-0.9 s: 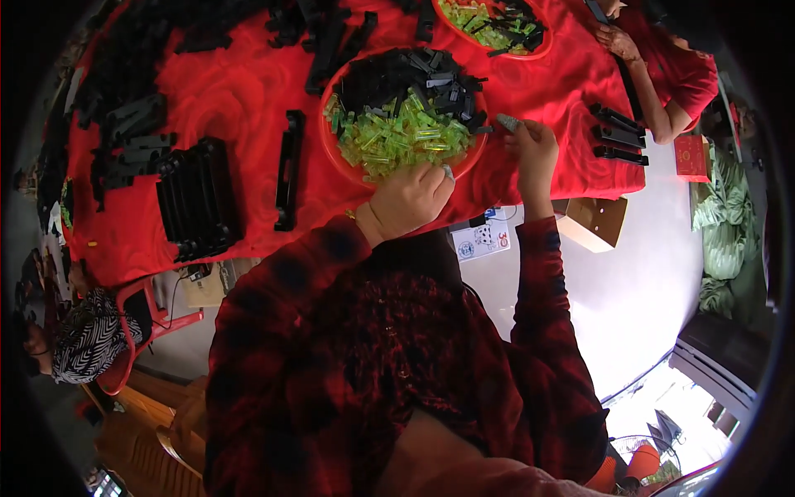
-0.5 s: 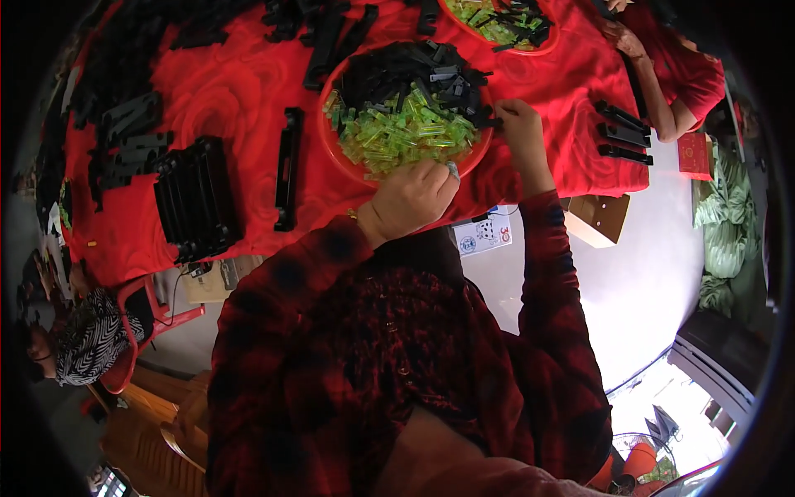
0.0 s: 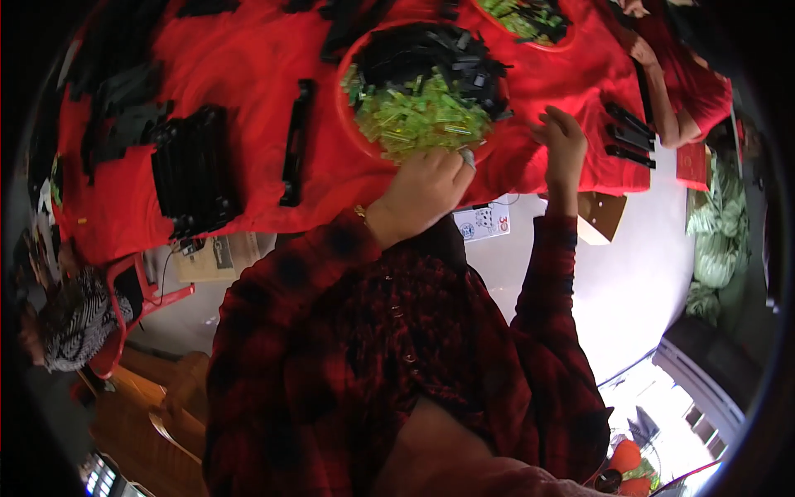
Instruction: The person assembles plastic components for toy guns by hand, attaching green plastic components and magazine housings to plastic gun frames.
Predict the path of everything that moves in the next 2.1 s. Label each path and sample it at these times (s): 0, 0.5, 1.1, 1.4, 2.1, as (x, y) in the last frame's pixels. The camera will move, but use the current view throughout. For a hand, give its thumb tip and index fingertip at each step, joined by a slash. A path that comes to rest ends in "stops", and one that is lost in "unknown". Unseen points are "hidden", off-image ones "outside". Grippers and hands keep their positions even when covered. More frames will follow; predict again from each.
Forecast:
long black plastic toy gun frame: (297, 142) (306, 135) (342, 150) (361, 162) (359, 165)
left hand: (462, 176)/(466, 168) (315, 156)/(288, 138) (336, 182)/(311, 153) (351, 184)/(351, 158) (345, 182)/(360, 175)
right hand: (553, 123)/(550, 110) (444, 159)/(433, 143) (344, 134)/(355, 119) (355, 131)/(358, 128) (346, 139)/(347, 136)

